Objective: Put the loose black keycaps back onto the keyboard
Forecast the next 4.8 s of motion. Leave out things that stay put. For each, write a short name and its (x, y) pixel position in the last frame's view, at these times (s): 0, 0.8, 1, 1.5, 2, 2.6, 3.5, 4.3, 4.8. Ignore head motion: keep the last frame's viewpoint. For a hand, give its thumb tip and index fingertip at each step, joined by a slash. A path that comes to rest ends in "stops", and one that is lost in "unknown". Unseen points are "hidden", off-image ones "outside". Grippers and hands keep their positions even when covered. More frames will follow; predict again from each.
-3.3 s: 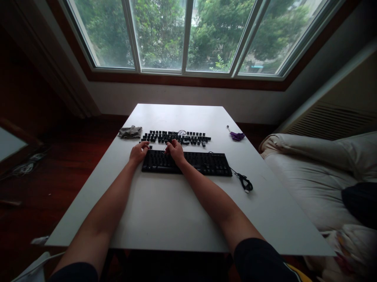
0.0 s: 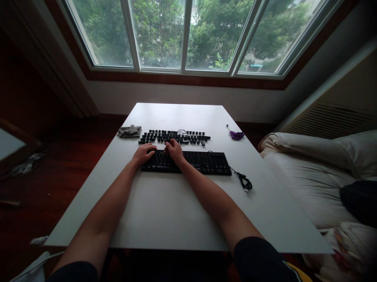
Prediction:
wire keycap puller: (166, 148) (164, 148) (162, 148) (160, 153) (158, 158) (159, 155) (161, 150) (165, 146) (165, 146)
right hand: (166, 143)/(169, 146) (164, 145)/(168, 148) (160, 149)/(164, 151) (160, 158)/(161, 156) (157, 162)/(162, 163) (159, 156)/(161, 158) (159, 149)/(164, 155) (164, 143)/(167, 147) (164, 143)/(167, 148)

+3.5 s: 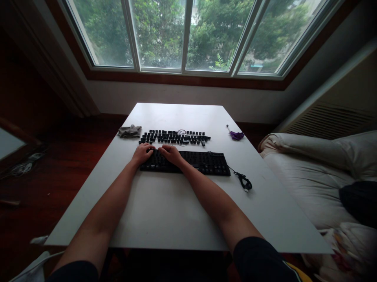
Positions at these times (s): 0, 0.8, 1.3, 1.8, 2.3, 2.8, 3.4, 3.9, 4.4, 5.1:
wire keycap puller: (161, 150) (166, 146) (165, 146) (168, 145) (169, 145) (170, 146) (165, 148) stops
black keycap: hidden hidden (162, 151) (162, 150) (161, 150) (160, 148) (152, 148) (153, 148) (155, 148) (156, 144)
left hand: (153, 151)/(155, 149) (161, 152)/(164, 148) (160, 154)/(164, 149) (160, 154)/(163, 152) (159, 154)/(162, 151) (160, 152)/(162, 149) (152, 148)/(154, 146) (154, 150)/(155, 148) (152, 148)/(154, 145) (154, 151)/(159, 149)
right hand: (159, 149)/(164, 155) (165, 143)/(167, 147) (165, 143)/(168, 147) (167, 141)/(169, 147) (168, 140)/(169, 146) (170, 139)/(170, 146) (165, 146)/(166, 152) (164, 149)/(166, 155) stops

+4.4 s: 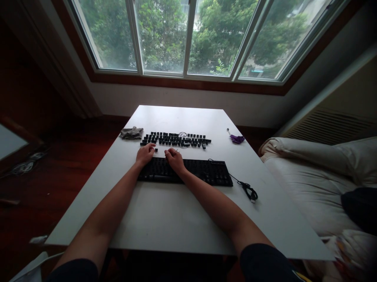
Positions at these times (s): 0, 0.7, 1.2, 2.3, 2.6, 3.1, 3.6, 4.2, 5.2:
left hand: (153, 150)/(156, 147) (156, 153)/(161, 151) (156, 152)/(160, 151) (159, 156)/(162, 154) stops
right hand: (165, 151)/(167, 157) (166, 151)/(168, 157) (165, 151)/(167, 157) (167, 152)/(167, 155) (169, 154)/(168, 150) (166, 154)/(166, 152) (164, 157)/(164, 157) (162, 162)/(162, 161) (164, 157)/(166, 160)

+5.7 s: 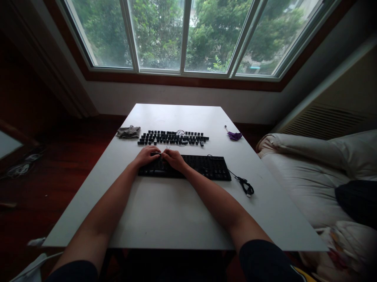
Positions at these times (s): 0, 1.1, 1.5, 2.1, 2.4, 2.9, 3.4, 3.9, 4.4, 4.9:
wire keycap puller: (165, 152) (165, 153) (159, 162) (168, 152) (169, 150) (169, 150) (168, 149) (168, 149) (170, 149) (171, 149)
right hand: (163, 154)/(163, 158) (161, 154)/(163, 158) (156, 166)/(160, 169) (165, 150)/(165, 156) (169, 147)/(168, 153) (171, 146)/(169, 150) (169, 147)/(167, 151) (170, 146)/(169, 149) (174, 143)/(172, 148) (175, 142)/(174, 147)

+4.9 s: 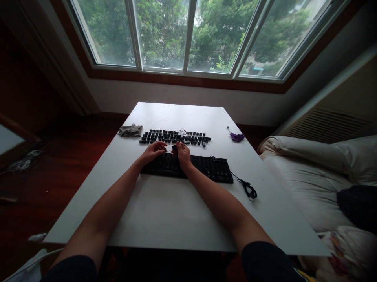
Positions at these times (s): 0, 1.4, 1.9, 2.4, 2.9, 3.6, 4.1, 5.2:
black keycap: (164, 148) (164, 149) (165, 148) (164, 148) (165, 147) (163, 147) (163, 147) (155, 148)
left hand: (165, 152)/(167, 147) (167, 149)/(166, 151) (165, 150)/(168, 147) (165, 149)/(167, 148) (164, 150)/(167, 146) (164, 147)/(166, 146) (164, 145)/(165, 147) (157, 148)/(157, 149)

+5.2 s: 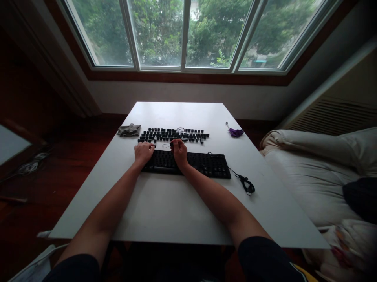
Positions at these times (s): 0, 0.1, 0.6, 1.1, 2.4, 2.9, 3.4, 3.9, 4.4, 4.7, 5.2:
left hand: (155, 147)/(155, 147) (156, 147)/(155, 148) (155, 146)/(155, 147) (155, 144)/(157, 140) (159, 146)/(159, 143) (156, 143)/(155, 141) (154, 140)/(156, 138) (154, 140)/(156, 140) (155, 140)/(157, 140) (156, 140)/(158, 140) (149, 141)/(155, 137)

